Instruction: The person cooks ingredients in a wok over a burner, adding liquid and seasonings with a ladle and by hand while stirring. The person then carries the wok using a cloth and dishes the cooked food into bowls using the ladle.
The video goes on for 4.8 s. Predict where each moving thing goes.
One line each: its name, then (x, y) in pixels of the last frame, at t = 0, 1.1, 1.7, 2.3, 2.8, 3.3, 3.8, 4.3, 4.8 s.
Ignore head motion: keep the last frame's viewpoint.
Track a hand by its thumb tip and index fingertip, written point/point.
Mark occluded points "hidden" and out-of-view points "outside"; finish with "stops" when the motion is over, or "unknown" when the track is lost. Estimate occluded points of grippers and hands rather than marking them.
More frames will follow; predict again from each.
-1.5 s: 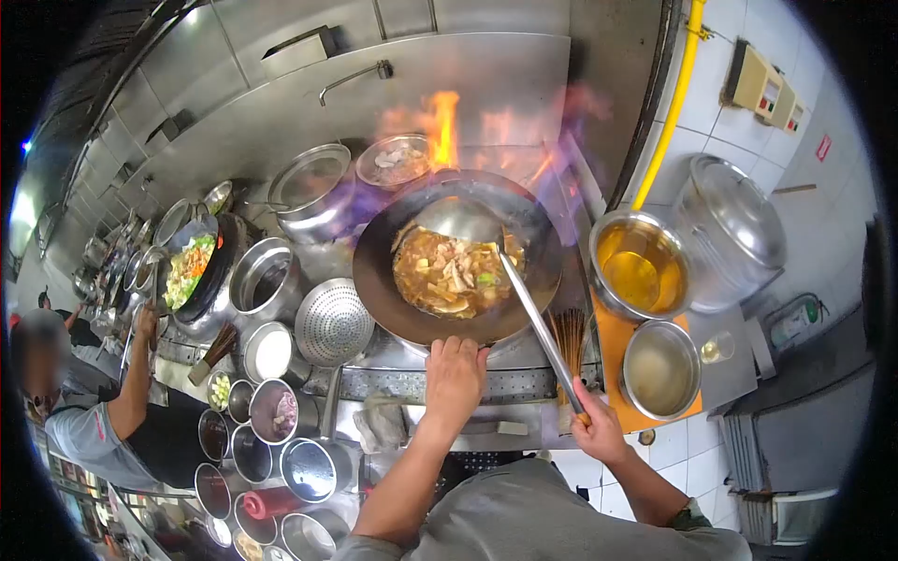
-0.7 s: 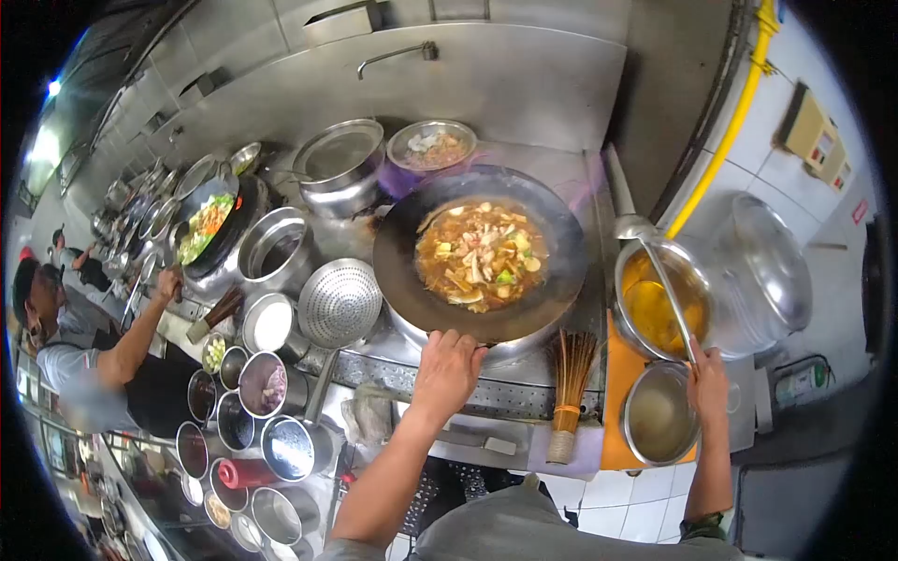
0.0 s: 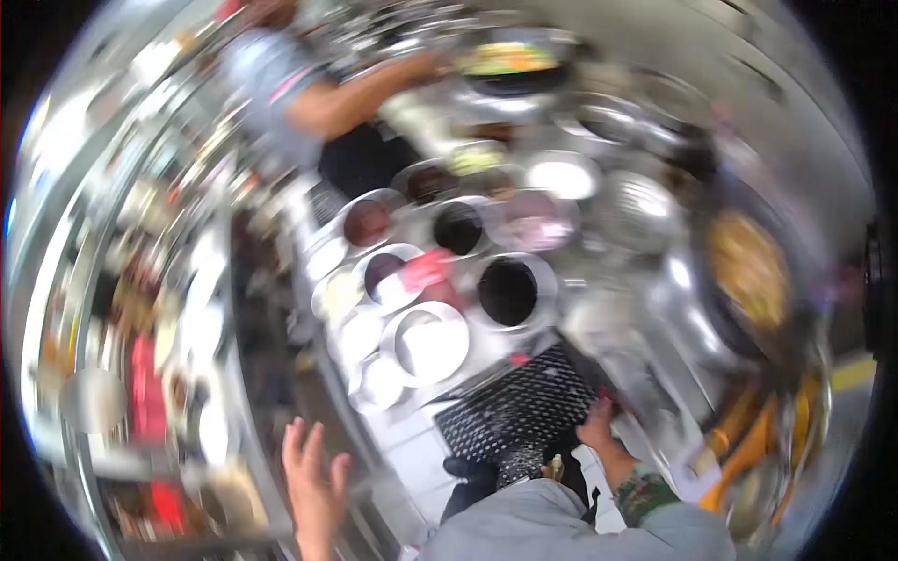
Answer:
bunch of cut green onions: hidden hidden hidden (48, 252) (280, 319) (613, 263) (759, 237) (740, 268) (743, 274)
grey cloth: (600, 323) (600, 323) (600, 323) (600, 323) (600, 323) (600, 323) (605, 319) (610, 320) (720, 323)
right hand: (581, 427)/(594, 403) (54, 280)/(52, 275) (84, 283)/(84, 288) (50, 239)/(50, 238) (224, 339)/(219, 327) unknown

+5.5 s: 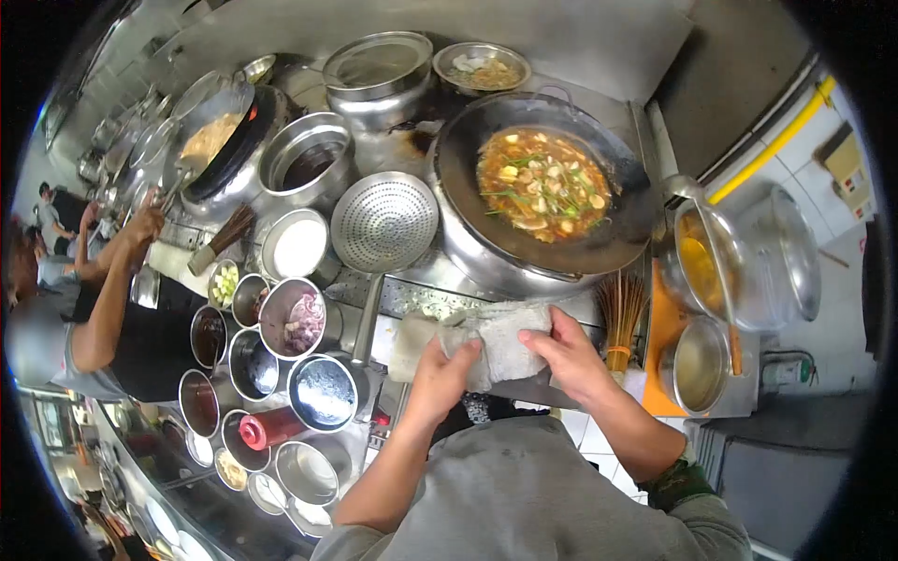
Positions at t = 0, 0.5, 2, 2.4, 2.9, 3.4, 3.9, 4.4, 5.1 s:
large black wok: (544, 184) (544, 184) (544, 184) (553, 184) (525, 231) (302, 461) outside outside outside
long metal ladle with wooden handle: (717, 255) (717, 255) (717, 255) (717, 255) (712, 251) (663, 136) (219, 505) outside outside
grey cloth: (497, 342) (456, 335) (531, 289) (528, 297) (520, 392) (453, 553) outside outside outside
left hand: (475, 342)/(475, 327) (461, 319)/(476, 312) (523, 234)/(550, 263) (536, 267)/(549, 270) (526, 363)/(535, 351) outside outside outside outside
right hand: (516, 340)/(513, 319) (468, 349)/(460, 311) (606, 383)/(614, 350) (655, 382)/(663, 354) (725, 314)/(732, 296) (636, 275)/(634, 253) outside/(323, 558) outside outside

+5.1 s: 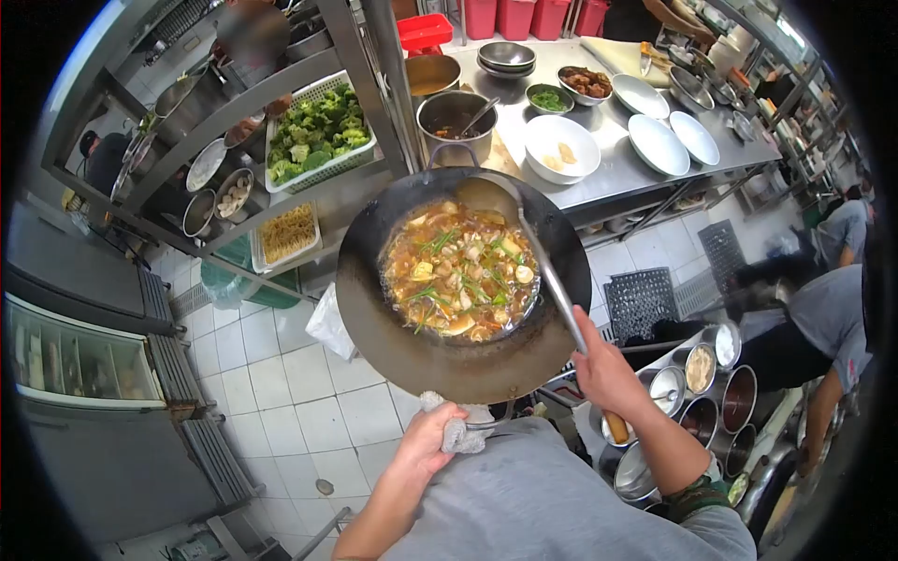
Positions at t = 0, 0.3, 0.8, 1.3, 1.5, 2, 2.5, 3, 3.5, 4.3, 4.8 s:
large black wok: (463, 285) (456, 286) (455, 288) (452, 290) (453, 291) (460, 286) (474, 281) (482, 277) (484, 272) (479, 272) (475, 272)
long metal ladle with wooden handle: (553, 285) (552, 302) (553, 344) (547, 367) (519, 388) (567, 350) (621, 330) (633, 335) (666, 250) (625, 196) (629, 216)
grey cloth: (459, 429) (450, 426) (447, 424) (462, 427) (461, 423) (469, 417) (503, 408) (504, 408) (500, 412) (467, 424) (453, 423)
left hand: (459, 411)/(464, 405) (453, 408)/(455, 404) (447, 407)/(450, 402) (464, 405)/(465, 403) (464, 406)/(464, 403) (472, 397)/(476, 395) (501, 390)/(506, 389) (502, 388)/(512, 382) (501, 393)/(507, 391) (462, 407)/(469, 402) (453, 404)/(465, 397)
right hand: (579, 359)/(584, 311) (593, 390)/(590, 336) (592, 439)/(593, 386) (565, 447)/(568, 403) (555, 448)/(542, 415) (593, 416)/(584, 387) (669, 377)/(664, 367) (676, 376)/(666, 358) (706, 283)/(706, 287) (634, 238)/(636, 208) (648, 288)/(646, 251)

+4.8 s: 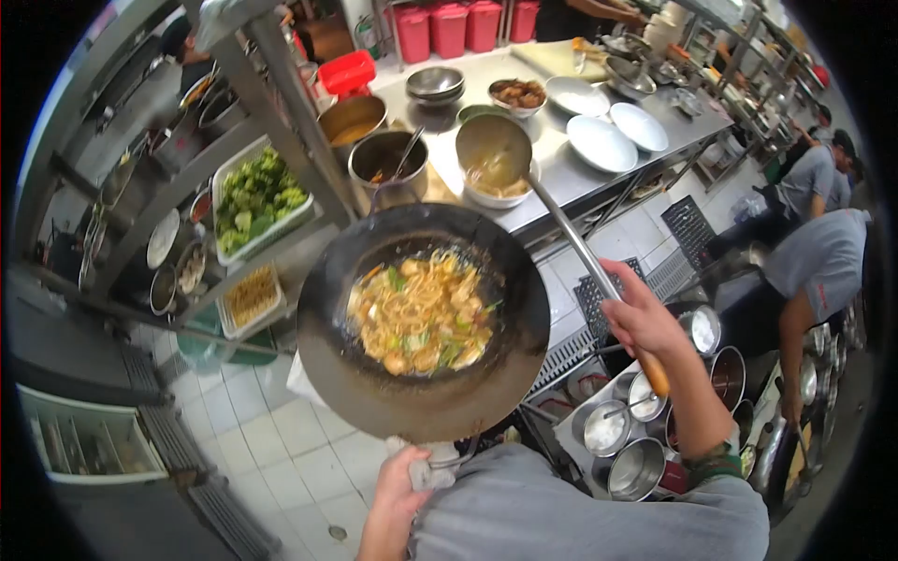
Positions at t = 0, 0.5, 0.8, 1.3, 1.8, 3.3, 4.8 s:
large black wok: (422, 321) (409, 332) (407, 330) (425, 319) (435, 308) (417, 321) (432, 306)
long metal ladle with wooden handle: (571, 236) (482, 402) (494, 400) (537, 384) (613, 244) (481, 435) (561, 212)
grey cloth: (428, 468) (429, 462) (421, 460) (458, 446) (468, 443) (452, 447) (443, 453)
left hand: (424, 450)/(436, 441) (424, 446)/(429, 438) (418, 440)/(425, 437) (453, 425)/(460, 423) (461, 424)/(470, 416) (449, 429)/(450, 428) (438, 437)/(448, 429)
right hand: (601, 308)/(595, 268) (533, 448)/(515, 417) (554, 468)/(534, 435) (589, 409)/(582, 400) (660, 272)/(664, 281) (549, 482)/(521, 459) (576, 275)/(581, 234)

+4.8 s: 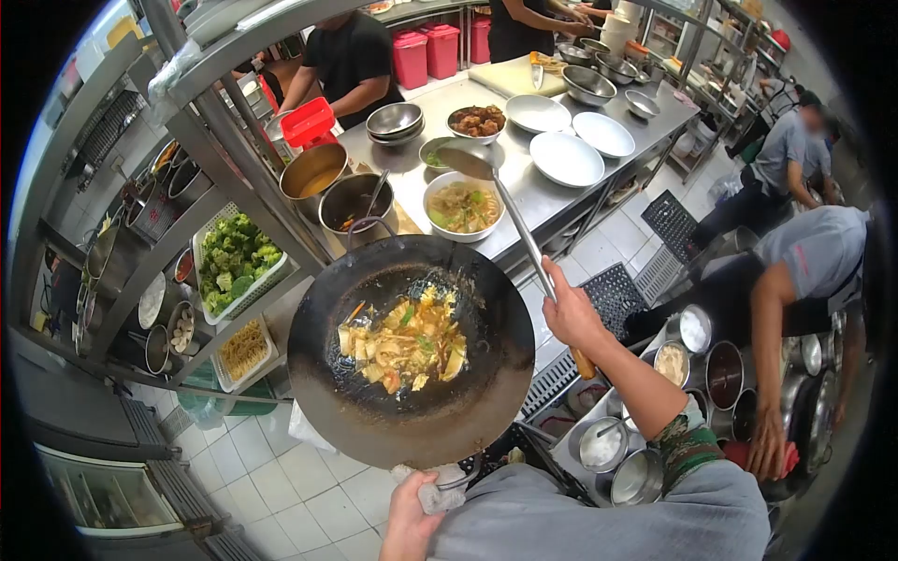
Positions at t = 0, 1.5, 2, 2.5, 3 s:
large black wok: (411, 351) (383, 377) (378, 380) (396, 361) (406, 351)
long metal ladle with wooden handle: (528, 241) (500, 360) (447, 462) (514, 385) (537, 250)
grey cloth: (439, 489) (423, 494) (415, 494) (429, 484) (432, 485)
left hand: (432, 475)/(441, 466) (415, 477)/(420, 471) (408, 475)/(417, 472) (422, 468)/(429, 459) (421, 468)/(436, 460)
right hand: (550, 302)/(550, 260) (551, 422)/(539, 379) (518, 505)/(491, 487) (562, 421)/(549, 402) (550, 290)/(546, 263)

